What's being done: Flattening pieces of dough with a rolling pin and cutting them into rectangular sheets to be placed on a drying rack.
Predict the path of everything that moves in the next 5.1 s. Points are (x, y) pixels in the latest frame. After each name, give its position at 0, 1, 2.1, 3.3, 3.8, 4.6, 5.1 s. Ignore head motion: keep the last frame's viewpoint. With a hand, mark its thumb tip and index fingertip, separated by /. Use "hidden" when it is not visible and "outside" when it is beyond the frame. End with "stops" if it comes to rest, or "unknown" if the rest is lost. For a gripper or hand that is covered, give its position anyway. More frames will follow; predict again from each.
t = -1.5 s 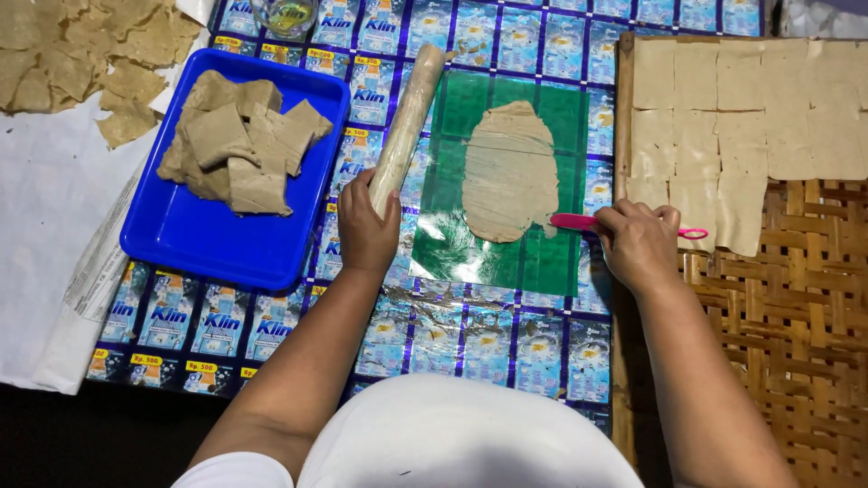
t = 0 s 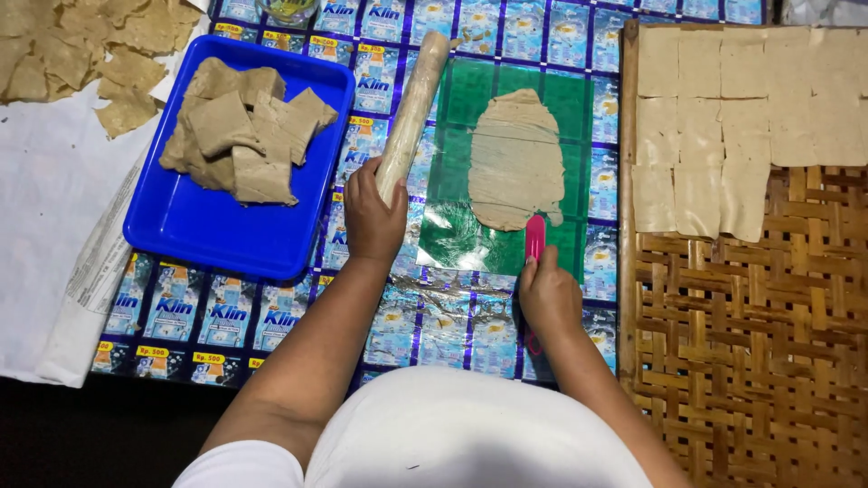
pink plastic spatula: (534, 271) (539, 185) (492, 254) (601, 259) (594, 158) (584, 154) (583, 232)
large piece of beige dough: (515, 160) (515, 160) (515, 160) (515, 160) (516, 144) (522, 82) (522, 82)
left hand: (401, 180)/(381, 160) (399, 177)/(379, 156) (399, 179)/(379, 158) (400, 176)/(380, 155) (401, 178)/(381, 156) (391, 174)/(369, 149) (495, 240)/(491, 215)
right hand: (531, 261)/(541, 265) (537, 173)/(548, 176) (490, 237)/(501, 238) (593, 262)/(584, 231) (586, 161)/(567, 144) (573, 146)/(578, 159) (582, 225)/(584, 235)

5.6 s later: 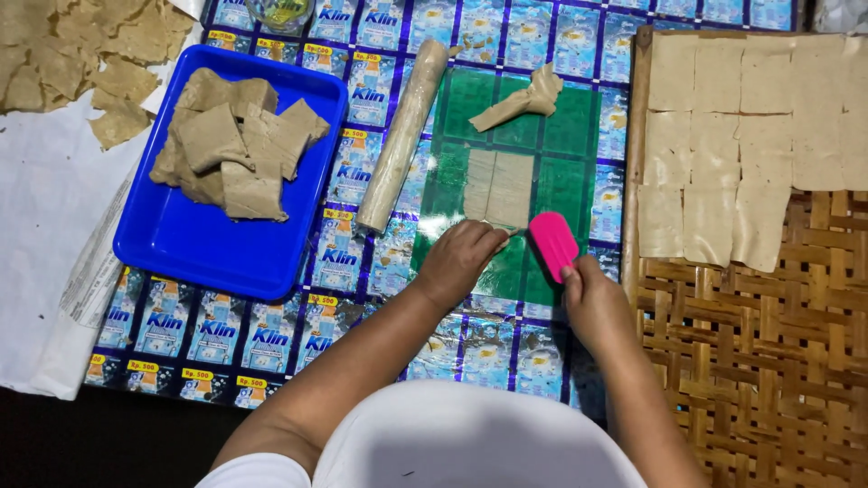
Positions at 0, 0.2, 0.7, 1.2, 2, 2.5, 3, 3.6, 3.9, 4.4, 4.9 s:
pink plastic spatula: (568, 275) (582, 249) (575, 182) (523, 231) (526, 262) (528, 282) stops
rectangular dough sheet: (510, 190) (510, 190) (510, 190) (503, 206) (532, 264) (705, 290) (807, 200) (803, 218) (804, 219) (819, 229) (819, 229)
small rounded dough scrap: (503, 232) (474, 215) (446, 201) stops
left hand: (503, 247)/(504, 235) (459, 216)/(466, 203) (447, 208)/(447, 167) (450, 193)/(484, 187) (483, 196)/(527, 230) (505, 241)/(492, 215) (471, 255)/(453, 225) (473, 255)/(456, 224) (471, 251)/(456, 223) (480, 253)/(461, 220) (460, 260)/(454, 218)
right hand: (568, 271)/(570, 279) (580, 255)/(580, 251) (568, 172)/(575, 181) (528, 252)/(516, 226) (613, 254)/(563, 243) (742, 270)/(723, 252) (821, 233)/(847, 214) (813, 250)/(835, 228) (810, 250)/(836, 232) (667, 258)/(655, 239) (540, 293)/(517, 275)

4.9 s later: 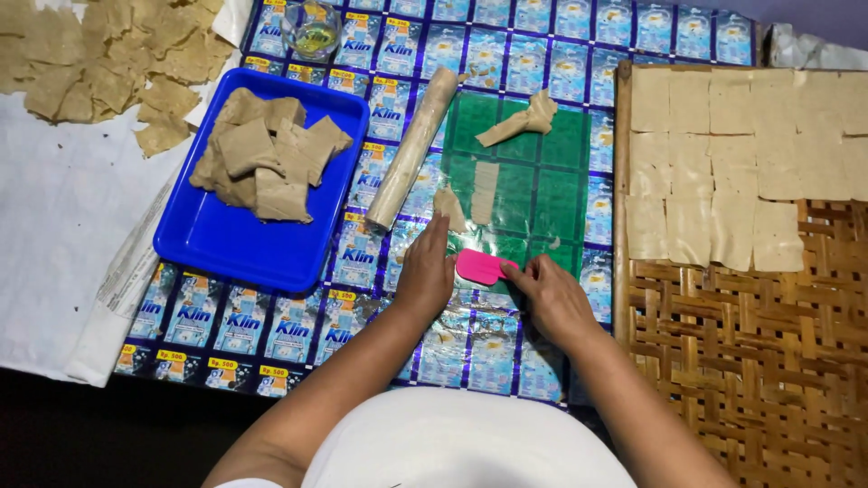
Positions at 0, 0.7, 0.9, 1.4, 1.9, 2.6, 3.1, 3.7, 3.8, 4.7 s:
wooden rolling pin: (412, 148) (412, 148) (412, 148) (412, 148) (412, 148) (412, 148) (412, 148) (398, 114) (431, 99) (501, 139)
pink plastic spatula: (510, 272) (553, 154) (585, 140) (543, 146) (513, 179) (532, 170) (521, 228) (505, 248) stops
large piece of beige dough: (523, 121) (523, 121) (516, 103) (504, 137) (496, 147) (502, 141) (502, 138) (500, 124) (505, 116) (505, 116)
small rounded dough scrap: (449, 207) (493, 143) (497, 128) hidden hidden hidden hidden hidden hidden hidden
narrow dough strip: (483, 192) (530, 109) hidden hidden hidden hidden hidden hidden hidden hidden
left hand: (451, 257)/(446, 218) (500, 158)/(498, 148) (493, 147)/(485, 100) (494, 163)/(498, 151) (484, 166)/(474, 145) (494, 148)/(493, 126) (438, 147)/(425, 99) (401, 150)/(380, 106) (419, 144)/(408, 93) (478, 92)/(465, 59)
right hand: (527, 289)/(505, 272) (557, 160)/(553, 166) (591, 143)/(591, 150) (556, 168)/(538, 153) (520, 182)/(519, 203) (542, 200)/(530, 169) (533, 250)/(514, 227) (499, 153)/(491, 142) (548, 105)/(537, 108) (540, 115)/(551, 93)

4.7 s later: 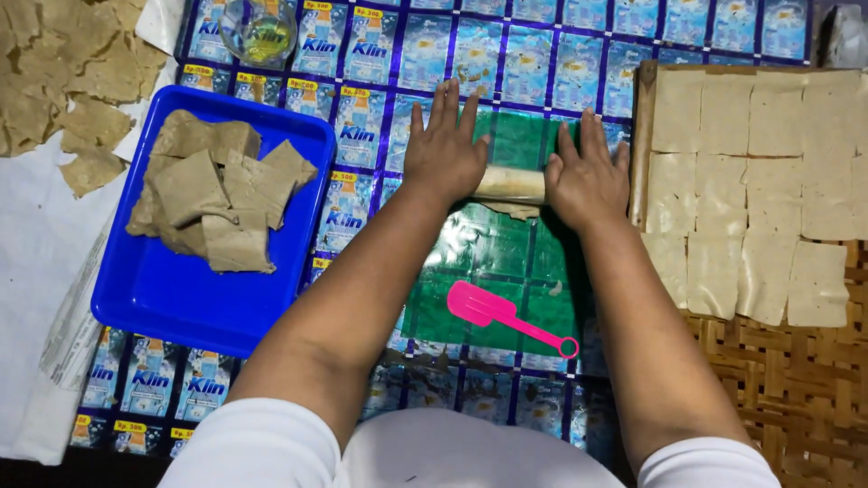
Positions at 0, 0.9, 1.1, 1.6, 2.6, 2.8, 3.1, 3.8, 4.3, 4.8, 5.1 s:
wooden rolling pin: (510, 186) (511, 193) (511, 216) (499, 250) (515, 180) (508, 196) (513, 197) (512, 189) (501, 269) (503, 261) (501, 271)
left hand: (484, 135)/(468, 94) (478, 158)/(472, 114) (484, 196)/(476, 158) (462, 260)/(469, 227) (487, 147)/(480, 129) (472, 180)/(467, 151) (475, 136)/(466, 90) (470, 145)/(465, 105) (462, 276)/(458, 236) (464, 259)/(462, 220) (454, 291)/(454, 249)
right hand: (555, 157)/(568, 127) (550, 170)/(575, 135) (543, 218)/(581, 173) (517, 174)/(516, 149) (565, 155)/(574, 137) (558, 184)/(574, 151) (550, 150)/(576, 117) (550, 147)/(573, 112) (537, 280)/(579, 240) (543, 264)/(583, 223) (537, 304)/(560, 263)

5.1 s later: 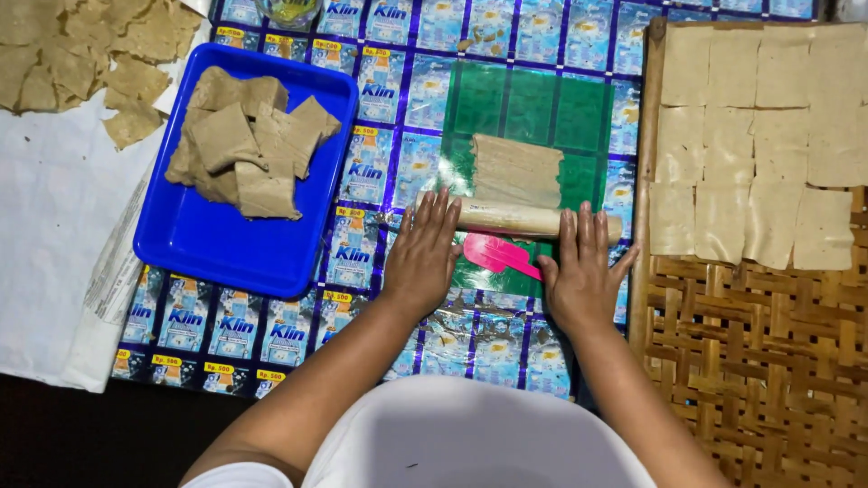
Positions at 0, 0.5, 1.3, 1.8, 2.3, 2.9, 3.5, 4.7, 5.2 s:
wooden rolling pin: (505, 220) (516, 142) (512, 191) (518, 216) (513, 252) (426, 187) (427, 182) stops
pink plastic spatula: (523, 266) (523, 266) (523, 266) (523, 266) (523, 266) (539, 291) (627, 241) (654, 179) (636, 158)
left hand: (459, 243)/(458, 201) (482, 89)/(467, 58) (468, 196)/(464, 153) (480, 181)/(474, 143) (475, 269)/(478, 235) (424, 253)/(397, 225) stops
right hand: (540, 257)/(564, 214) (560, 102)/(575, 78) (541, 209)/(578, 164) (565, 183)/(577, 154) (567, 274)/(601, 240) (550, 331)/(540, 304) (619, 261)/(619, 266) (642, 188)/(639, 192) (630, 169)/(624, 177)

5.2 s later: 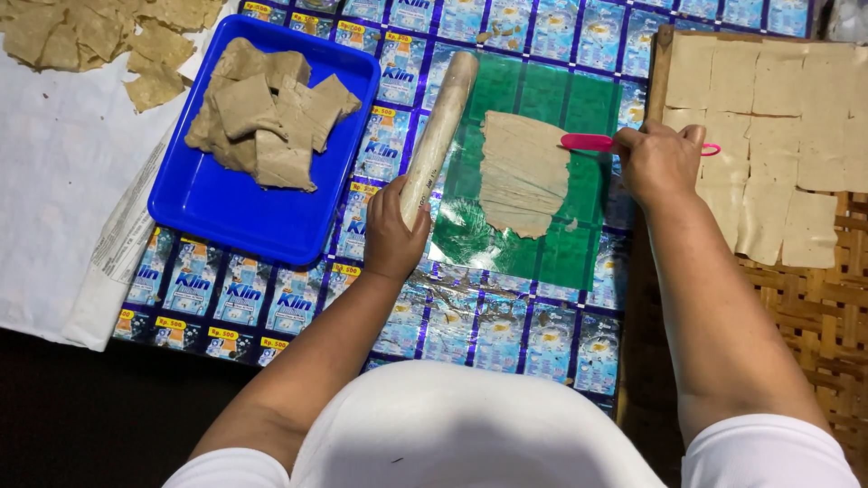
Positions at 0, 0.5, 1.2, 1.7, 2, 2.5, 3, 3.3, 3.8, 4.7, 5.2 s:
pink plastic spatula: (631, 145) (587, 133) (652, 161) (559, 100) (608, 139) (551, 278) (502, 297) (553, 268) (555, 241) (560, 210) (514, 253)
short folded dough strip: hidden hidden (527, 122) (505, 94) (482, 117) stops
left hand: (425, 206)/(407, 180) (426, 204)/(407, 177) (425, 206)/(404, 175) (425, 204)/(402, 173) (425, 204)/(405, 178) (423, 207)/(404, 178) (487, 256)/(509, 232) (485, 251)/(480, 234) (467, 236)/(481, 224) (461, 237)/(480, 213) (462, 238)/(482, 212)
right hand: (627, 147)/(620, 155) (578, 135)/(581, 141) (624, 143)/(647, 157) (550, 93)/(553, 99) (599, 138)/(608, 129) (543, 270)/(540, 275) (489, 297)/(495, 295) (546, 271)/(555, 276) (549, 237)/(556, 242) (551, 203)/(559, 206) (500, 249)/(509, 252)

